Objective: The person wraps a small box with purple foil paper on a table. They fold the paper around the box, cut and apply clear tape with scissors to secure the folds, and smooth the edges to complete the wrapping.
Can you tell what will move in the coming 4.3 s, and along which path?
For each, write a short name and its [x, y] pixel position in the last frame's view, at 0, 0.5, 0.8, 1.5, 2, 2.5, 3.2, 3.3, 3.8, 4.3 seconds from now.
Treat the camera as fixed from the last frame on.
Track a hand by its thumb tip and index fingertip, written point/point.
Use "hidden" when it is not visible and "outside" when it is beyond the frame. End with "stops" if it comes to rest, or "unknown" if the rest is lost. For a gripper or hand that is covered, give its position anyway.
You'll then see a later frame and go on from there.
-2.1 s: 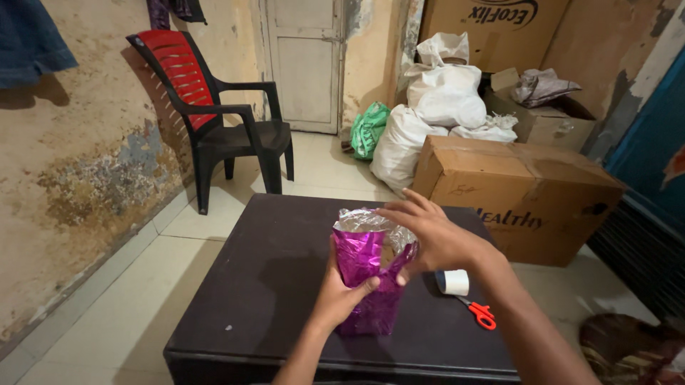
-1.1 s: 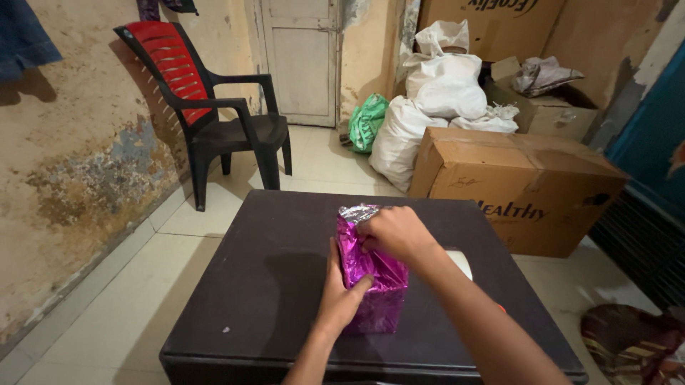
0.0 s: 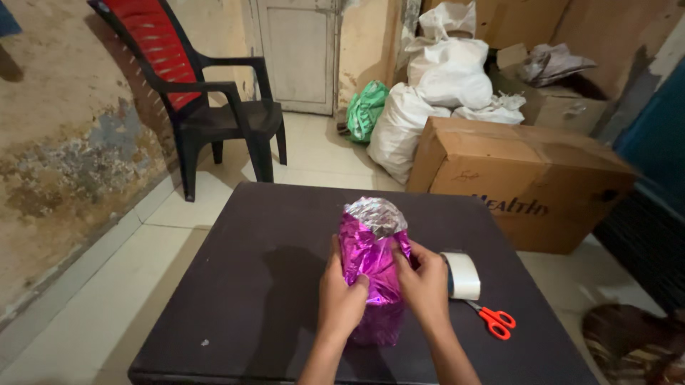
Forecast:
left hand: [361, 274]/[334, 236] [363, 274]/[335, 234] [361, 276]/[332, 237] [359, 272]/[330, 234] [358, 270]/[331, 234] [356, 267]/[330, 234] [362, 264]/[341, 235] [362, 262]/[343, 235] [365, 259]/[340, 232] [357, 238]/[323, 218]
right hand: [394, 250]/[395, 243] [375, 202]/[351, 179] [349, 196]/[339, 194] [357, 229]/[320, 206] [388, 202]/[379, 192] [379, 260]/[387, 239] [394, 263]/[406, 248] [398, 256]/[411, 245] [392, 257]/[416, 238] [506, 259]/[504, 260]

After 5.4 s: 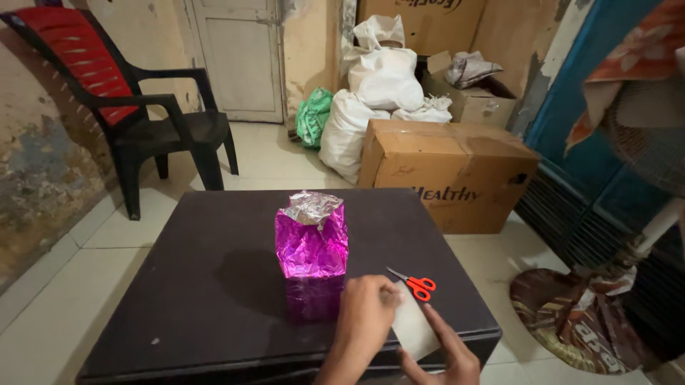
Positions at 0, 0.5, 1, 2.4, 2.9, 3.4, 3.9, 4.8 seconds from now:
roll of clear tape: [413, 324] [397, 329] [390, 304] [392, 311] [394, 309] [402, 307] [398, 316] [393, 316]
orange-handled scissors: [415, 284] [415, 284] [415, 284] [429, 310] [432, 308] [435, 296] [433, 306] [440, 311]
left hand: [401, 296]/[394, 293] [403, 298]/[402, 297] [397, 290]/[403, 280] [398, 287]/[401, 285] [404, 288]/[406, 286] [403, 285]/[405, 285] [410, 291]/[408, 286] [399, 289]/[401, 287]
right hand: [403, 351]/[429, 307] [397, 337]/[426, 307] [401, 308]/[415, 289] [448, 322]/[431, 308] [457, 316]/[438, 309] [447, 316]/[437, 276] [451, 306]/[448, 305] [390, 321]/[389, 316]

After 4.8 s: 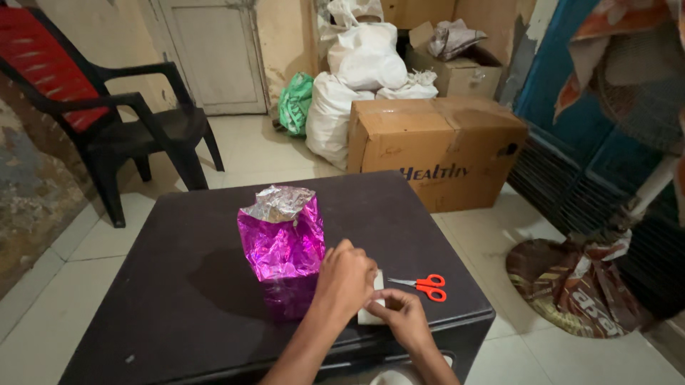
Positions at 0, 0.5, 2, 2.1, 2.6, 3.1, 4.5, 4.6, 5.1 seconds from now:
box wrapped in purple foil: [284, 252] [284, 252] [266, 250] [267, 252] [270, 243] [271, 238] [272, 251] stops
roll of clear tape: [372, 298] [372, 294] [335, 292] stops
piece of clear tape: hidden [403, 202] [288, 195] [280, 201] [272, 205] [283, 192] [264, 243] stops
left hand: [372, 272]/[374, 270] [392, 193]/[387, 191] [256, 247]/[218, 228] [257, 251]/[223, 231] [257, 240]/[227, 224] [258, 233]/[221, 213] [258, 238]/[191, 210] stops
right hand: [368, 304]/[367, 298] [368, 304]/[371, 297] [287, 259]/[301, 205] [283, 256]/[282, 216] [273, 260]/[273, 221] [276, 256]/[279, 211] [268, 249]/[308, 210] [269, 251]/[310, 211] [263, 252]/[308, 207]

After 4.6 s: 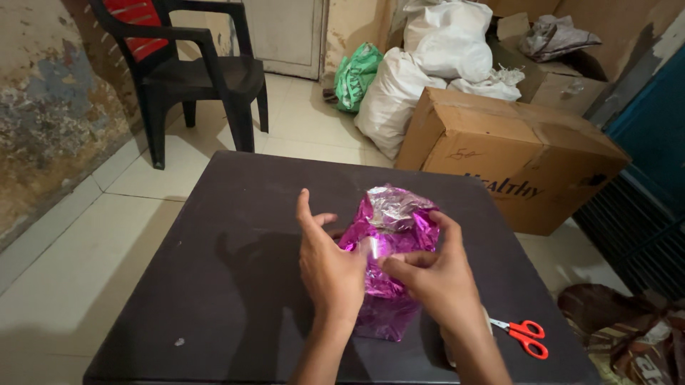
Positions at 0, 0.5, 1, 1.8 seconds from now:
left hand: [370, 241]/[300, 190] [368, 241]/[300, 190] [370, 238]/[301, 192] [361, 243]/[316, 218]
right hand: [384, 260]/[432, 218] [375, 259]/[433, 215] [378, 266]/[387, 256] [366, 255]/[375, 245]

